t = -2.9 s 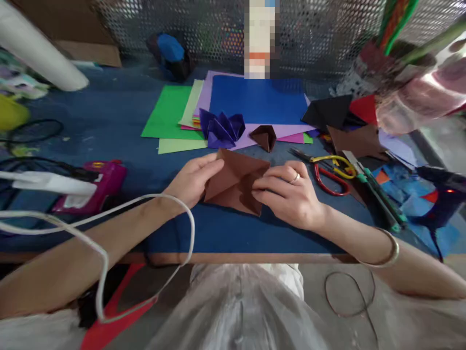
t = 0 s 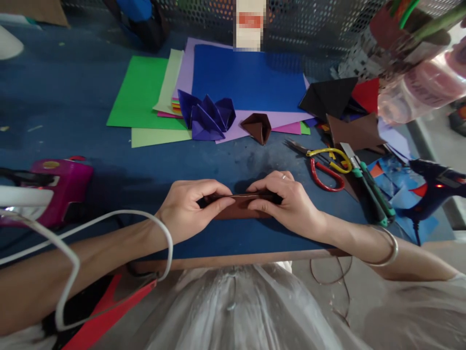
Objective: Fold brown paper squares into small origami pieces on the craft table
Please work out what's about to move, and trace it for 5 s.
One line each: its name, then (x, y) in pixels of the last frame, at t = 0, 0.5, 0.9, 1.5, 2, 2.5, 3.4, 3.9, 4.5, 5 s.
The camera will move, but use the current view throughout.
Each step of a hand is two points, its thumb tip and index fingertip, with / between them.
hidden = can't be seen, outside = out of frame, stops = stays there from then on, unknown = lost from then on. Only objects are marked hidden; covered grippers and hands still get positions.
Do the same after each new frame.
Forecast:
left hand: (233, 197)/(230, 200) (235, 197)/(231, 203) (235, 198)/(231, 204) (233, 199)/(232, 201) (231, 201)/(232, 192) (233, 199)/(231, 193) (232, 212)/(243, 210) (237, 236)/(244, 221) (238, 234)/(246, 218) (242, 239)/(242, 221)
right hand: (246, 203)/(249, 195) (246, 204)/(254, 205) (248, 201)/(253, 203) (249, 201)/(253, 202) (248, 201)/(253, 202) (246, 201)/(253, 203) (245, 197)/(251, 200) (247, 197)/(253, 197) (246, 196)/(251, 195) (248, 201)/(248, 194)

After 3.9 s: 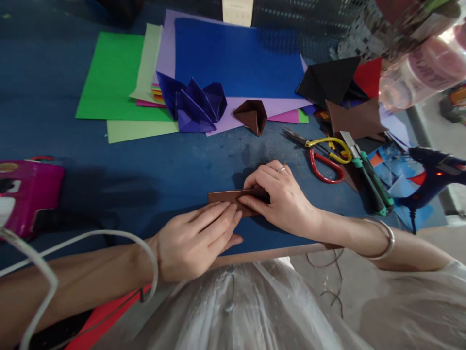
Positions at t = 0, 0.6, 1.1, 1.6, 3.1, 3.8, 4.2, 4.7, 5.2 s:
left hand: (234, 234)/(241, 219) (235, 233)/(243, 216) (239, 238)/(239, 219) (239, 237)/(236, 217) (237, 235)/(242, 213) (234, 245)/(244, 216) (240, 250)/(239, 221) (215, 247)/(226, 220) (202, 235)/(221, 217)
right hand: (243, 193)/(249, 193) (242, 193)/(247, 191) (244, 198)/(244, 190) (242, 209)/(240, 187) (276, 205)/(263, 174) (267, 225)/(256, 222) (268, 224)/(259, 224) stops

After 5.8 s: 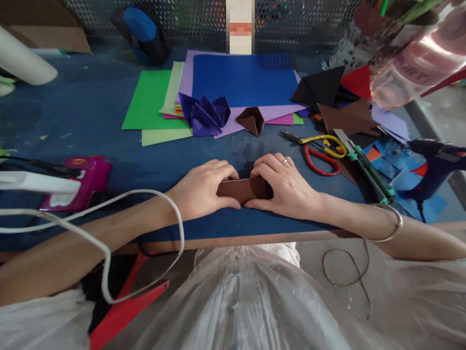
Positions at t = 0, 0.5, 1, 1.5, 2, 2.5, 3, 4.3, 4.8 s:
brown paper square: (244, 191) (246, 189) (251, 188) (251, 187) (252, 187) (251, 188) (252, 187) (248, 193) (245, 179)
left hand: (239, 204)/(233, 186) (237, 184)/(237, 163) (252, 233)/(258, 214) (250, 232)/(258, 214) (248, 233)/(260, 213) (248, 234)/(261, 214) (249, 232)/(258, 213) (244, 209)/(243, 193) (231, 189)/(242, 183)
right hand: (245, 200)/(253, 181) (258, 181)/(247, 164) (259, 188)/(264, 175) (266, 187)/(268, 178) (274, 180)/(273, 174) (281, 172)/(274, 169) (265, 188)/(268, 176) (264, 185)/(250, 181) (263, 189)/(254, 187)

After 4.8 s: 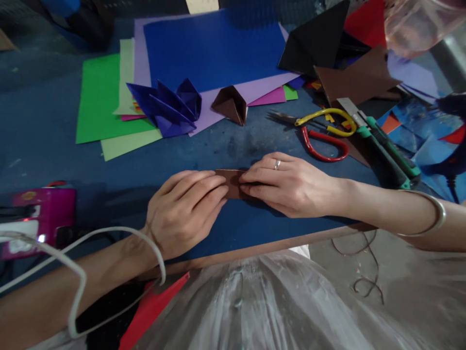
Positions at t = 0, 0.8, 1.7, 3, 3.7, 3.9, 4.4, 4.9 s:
brown paper square: (233, 184) (242, 186) (245, 184) (241, 186) (242, 186) (245, 186) stops
left hand: (219, 198)/(230, 189) (233, 198)/(223, 206) (247, 203)/(226, 218) (225, 204)/(202, 220) (227, 202)/(201, 222) (248, 198)/(228, 220) (248, 201)/(233, 217) (246, 202)/(229, 216)
right hand: (255, 194)/(245, 191) (274, 189)/(260, 202) (276, 200)/(268, 211) (277, 199)/(265, 210) (278, 200)/(266, 211) (276, 195)/(269, 209) stops

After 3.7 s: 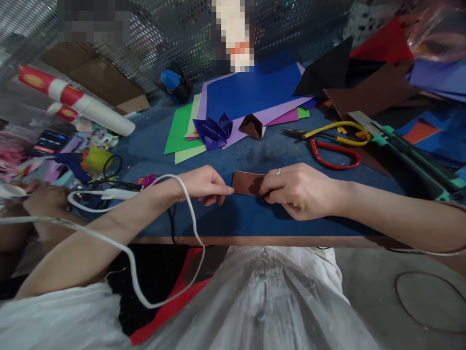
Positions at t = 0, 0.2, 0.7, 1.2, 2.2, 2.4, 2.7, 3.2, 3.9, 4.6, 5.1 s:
left hand: (240, 195)/(220, 206) (258, 195)/(239, 209) (258, 198)/(243, 206) (256, 198)/(240, 206) (260, 197)/(247, 206) (258, 196)/(242, 205) (253, 196)/(235, 205) (237, 194)/(219, 203) (259, 198)/(241, 208) (250, 195)/(231, 203) (230, 194)/(213, 204)

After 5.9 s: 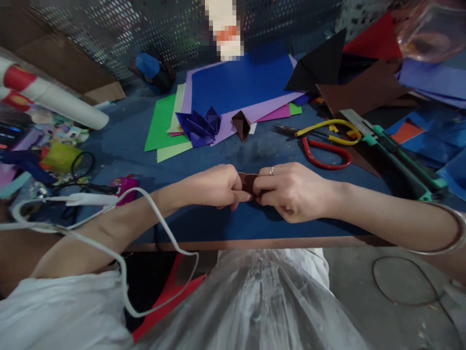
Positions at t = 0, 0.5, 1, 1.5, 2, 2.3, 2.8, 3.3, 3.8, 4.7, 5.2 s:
brown paper square: (248, 184) (243, 183) (243, 185) (242, 186) (244, 185) (238, 189) (235, 191) (237, 195) (239, 197) (223, 204) (227, 182)
left hand: (250, 198)/(233, 210) (241, 197)/(219, 209) (225, 196)/(203, 207) (218, 163)/(216, 171) (237, 194)/(235, 165) (233, 192)/(229, 179) (226, 180)/(229, 184) (230, 190)/(235, 181) (234, 207)/(241, 175) (237, 220)/(247, 183) (230, 189)/(229, 163)
right hand: (269, 198)/(268, 208) (267, 196)/(268, 209) (269, 197)/(267, 208) (265, 190)/(259, 200) (249, 196)/(258, 173) (252, 189)/(255, 179) (254, 182)/(247, 175) (253, 184)/(244, 177) (253, 182)/(243, 175) (243, 218)/(213, 221) (251, 201)/(246, 200)

